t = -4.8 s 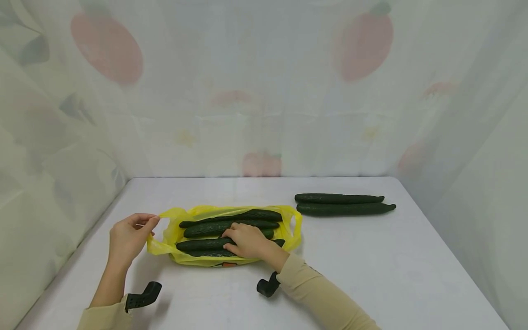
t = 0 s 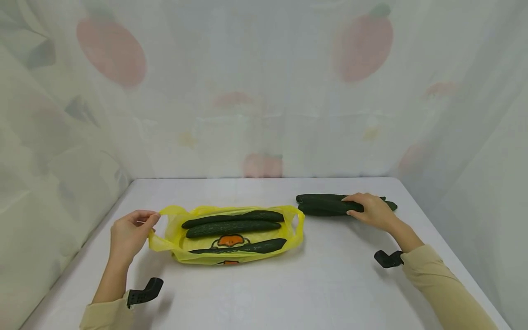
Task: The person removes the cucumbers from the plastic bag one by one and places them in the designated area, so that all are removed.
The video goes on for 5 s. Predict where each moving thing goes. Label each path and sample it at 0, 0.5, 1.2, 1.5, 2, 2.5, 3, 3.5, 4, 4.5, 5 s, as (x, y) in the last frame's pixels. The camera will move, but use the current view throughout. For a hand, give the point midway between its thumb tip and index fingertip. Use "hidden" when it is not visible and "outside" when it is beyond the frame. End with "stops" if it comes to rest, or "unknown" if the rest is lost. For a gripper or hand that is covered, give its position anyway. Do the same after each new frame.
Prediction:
dark green cucumber: (345, 208) (351, 216) (348, 220) stops
right hand: (341, 208) (346, 219) (343, 223) (343, 223) (343, 222) (343, 222) (341, 219) (339, 212) (333, 205) (323, 199) (305, 194)

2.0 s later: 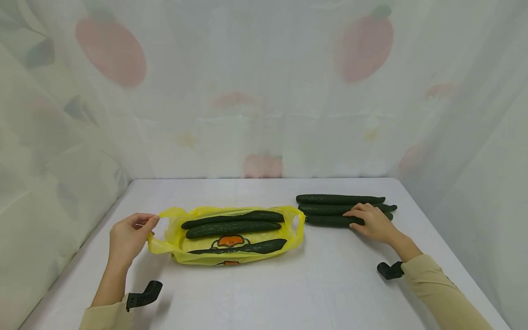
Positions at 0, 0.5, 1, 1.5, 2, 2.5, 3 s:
right hand: (343, 222) (343, 222) (341, 220) (339, 212) (334, 205) (323, 199) (305, 195)

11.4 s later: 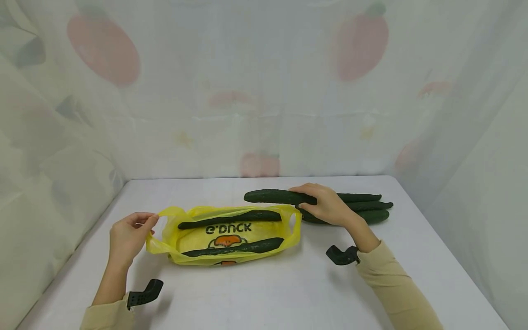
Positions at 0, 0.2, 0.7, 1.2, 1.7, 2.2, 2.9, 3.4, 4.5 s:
dark green cucumber: (295, 198) (304, 197) (326, 200) (340, 204) (346, 212) (348, 221) (350, 227) stops
right hand: (290, 199) (299, 199) (319, 202) (336, 205) (343, 213) (342, 224) stops

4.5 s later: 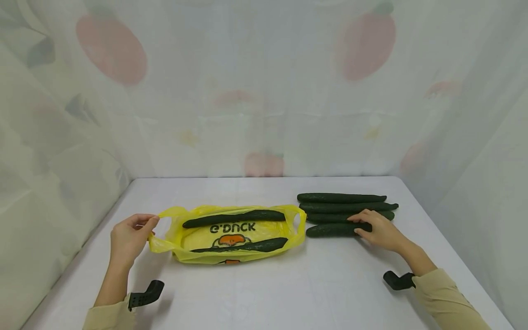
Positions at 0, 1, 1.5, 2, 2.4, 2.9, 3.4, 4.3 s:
right hand: (348, 226) (339, 211) (321, 205) (298, 200) (277, 202) (255, 212) (238, 229) (230, 248)

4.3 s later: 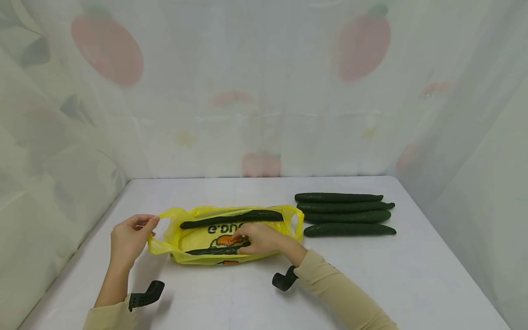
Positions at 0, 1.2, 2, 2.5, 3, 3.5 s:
dark green cucumber: (237, 249) (236, 247) (239, 237) (237, 232) (233, 227) (225, 223)
right hand: (228, 249) (225, 251) (225, 240) (228, 235) (229, 230) (223, 225)

